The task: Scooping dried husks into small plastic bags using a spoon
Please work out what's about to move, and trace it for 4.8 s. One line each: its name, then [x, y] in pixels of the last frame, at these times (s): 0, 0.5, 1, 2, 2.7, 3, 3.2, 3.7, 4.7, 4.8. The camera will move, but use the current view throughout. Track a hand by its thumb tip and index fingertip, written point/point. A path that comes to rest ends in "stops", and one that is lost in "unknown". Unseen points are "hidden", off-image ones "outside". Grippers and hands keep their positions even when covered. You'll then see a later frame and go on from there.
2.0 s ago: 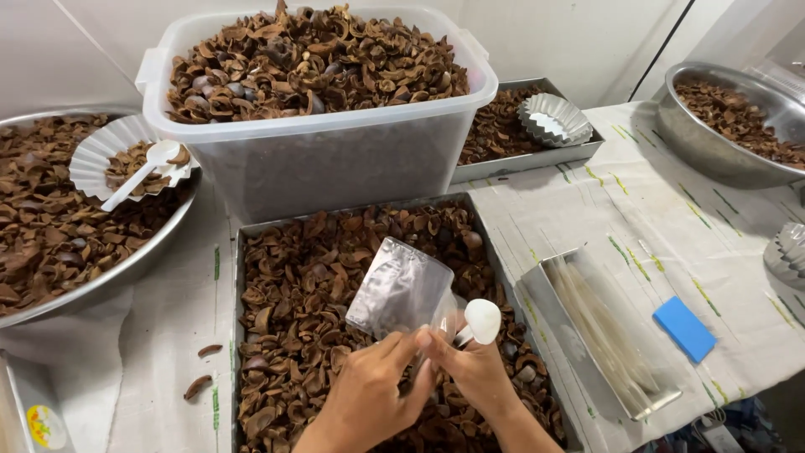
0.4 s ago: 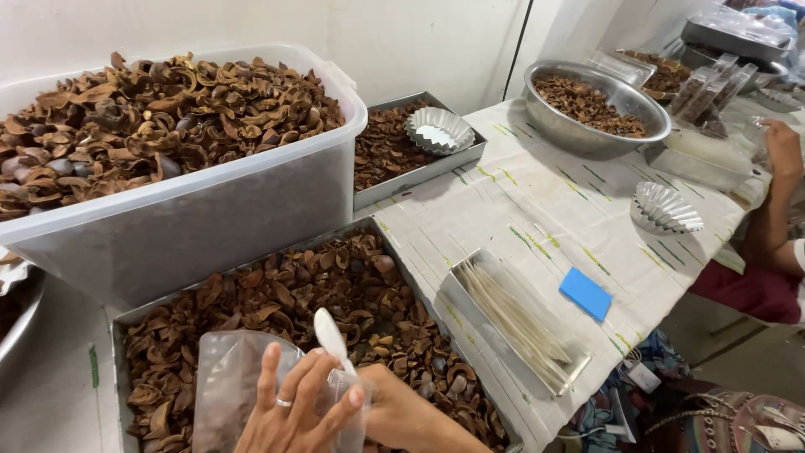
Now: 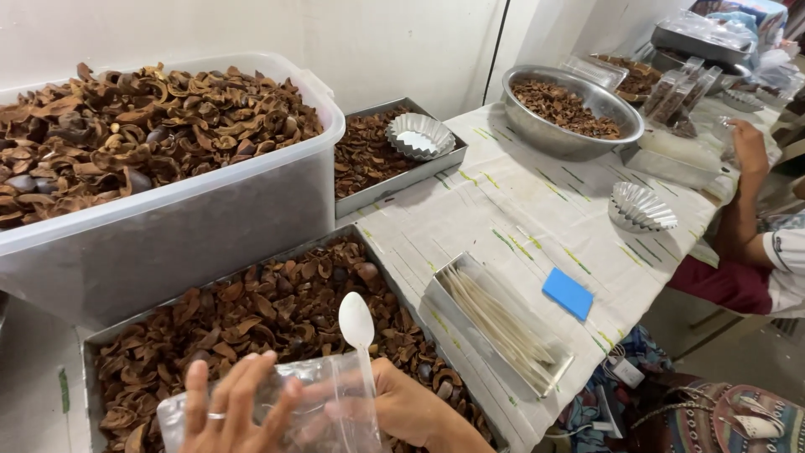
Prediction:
small clear plastic zip bag: [283, 405] [258, 395] [245, 403] [264, 410] [257, 408] [256, 398] [254, 391] [255, 386] [244, 393] [245, 392]
white plastic spoon: [364, 354] [360, 358] [346, 366] [453, 376] [369, 355] [359, 343] [385, 316] [347, 307] [356, 340] [357, 331]
right hand: [328, 408]/[300, 394] [324, 400]/[305, 384] [309, 406]/[309, 420] [455, 381]/[461, 372] [350, 366]/[354, 359] [371, 351]/[363, 350] [398, 329]/[394, 330] [370, 318]/[389, 317] [360, 348]/[358, 343] [369, 339]/[366, 333]

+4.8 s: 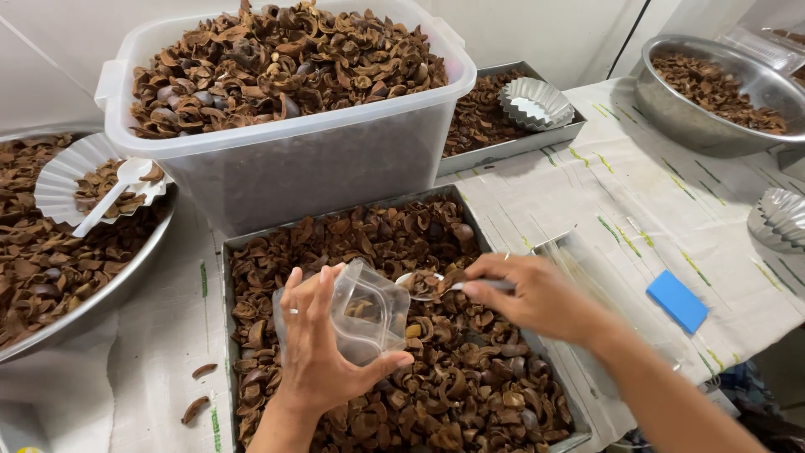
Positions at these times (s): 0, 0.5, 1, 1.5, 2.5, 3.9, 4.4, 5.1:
white plastic spoon: [455, 286] [443, 259] [455, 287] [438, 284] [498, 286] [421, 269] [493, 297] [418, 291]
left hand: [410, 360]/[331, 270] [416, 356]/[336, 266] [413, 354]/[337, 267] [409, 355]/[330, 267] [412, 352]/[327, 265] [418, 361]/[335, 268] [407, 347]/[313, 265] [404, 348]/[313, 268]
right hand: [468, 295]/[462, 289] [467, 268]/[488, 274] [452, 291]/[456, 280] [440, 289]/[443, 290] [499, 296]/[512, 286] [437, 278]/[455, 277] [489, 293]/[505, 301] [426, 297]/[423, 295]

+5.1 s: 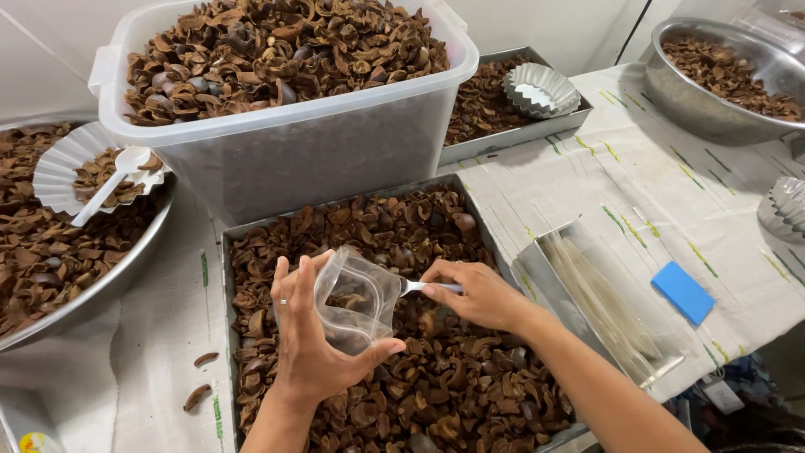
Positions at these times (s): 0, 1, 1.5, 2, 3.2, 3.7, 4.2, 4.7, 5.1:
small clear plastic zip bag: [350, 299] [351, 311] [330, 306] [329, 307] [325, 309] [329, 304] [324, 304] [330, 306] [323, 298]
white plastic spoon: [418, 286] [381, 301] [482, 269] [439, 321] [441, 245] [434, 297] [415, 291] [414, 259] [474, 262]
left hand: [402, 344]/[308, 264] [410, 354]/[305, 278] [393, 343]/[272, 277] [388, 348]/[271, 280] [390, 351]/[268, 280] [390, 344]/[274, 274] [384, 346]/[265, 275] [390, 346]/[274, 273] [386, 342]/[269, 270]
right hand: [426, 291]/[423, 290] [428, 307]/[401, 304] [498, 290]/[492, 273] [421, 325]/[424, 323] [459, 269]/[456, 253] [416, 299]/[424, 300] [421, 295]/[420, 296] [434, 267]/[443, 269] [480, 270]/[498, 271]

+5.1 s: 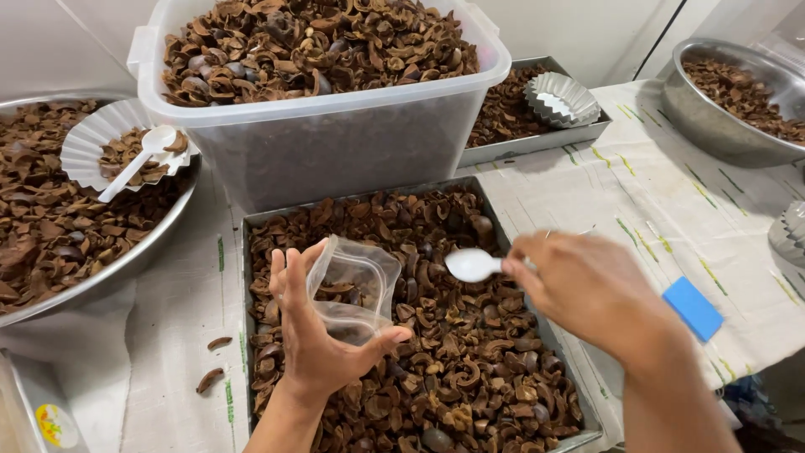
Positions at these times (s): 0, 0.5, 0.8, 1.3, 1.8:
white plastic spoon: [497, 264] [435, 274] [428, 269] [456, 238] [501, 251]
right hand: [503, 272]/[520, 274] [436, 273]/[443, 281] [435, 270]/[436, 278] [475, 247]/[477, 245] [509, 255]/[529, 264]

